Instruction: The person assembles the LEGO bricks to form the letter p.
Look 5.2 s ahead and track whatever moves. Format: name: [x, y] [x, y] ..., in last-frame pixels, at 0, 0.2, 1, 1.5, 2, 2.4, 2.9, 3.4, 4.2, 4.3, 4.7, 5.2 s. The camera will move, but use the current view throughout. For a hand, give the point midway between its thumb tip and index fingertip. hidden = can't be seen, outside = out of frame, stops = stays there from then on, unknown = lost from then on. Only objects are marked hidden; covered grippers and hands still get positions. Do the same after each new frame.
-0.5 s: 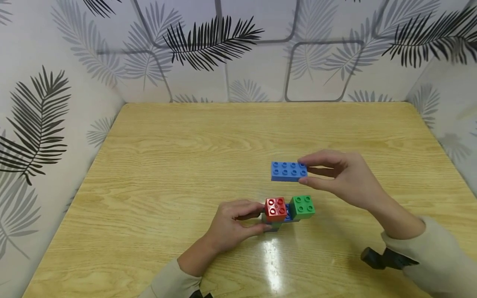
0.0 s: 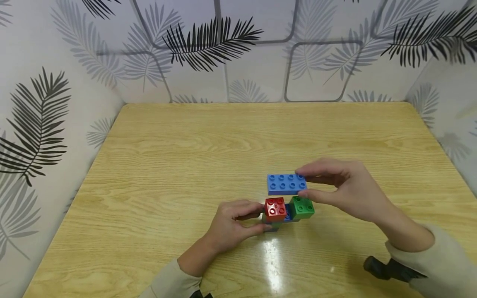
light blue 2x4 LEGO brick: [287, 184] [286, 187] [287, 200] [287, 202] [287, 203] [287, 203] [287, 205] [289, 204] [290, 203] [288, 201] [284, 181] [281, 160]
red, green and blue LEGO assembly: [282, 214] [281, 214] [281, 217] [280, 219] [279, 219] [279, 220] [278, 220] [277, 220] [282, 219] [281, 218] [279, 205] [279, 188]
left hand: [267, 213] [267, 213] [267, 213] [267, 212] [267, 212] [267, 213] [268, 212] [269, 213] [272, 213] [272, 211] [269, 201] [269, 189]
right hand: [297, 181] [296, 184] [297, 196] [290, 199] [281, 200] [280, 201] [279, 202] [279, 202] [290, 198] [293, 196] [296, 183] [293, 165]

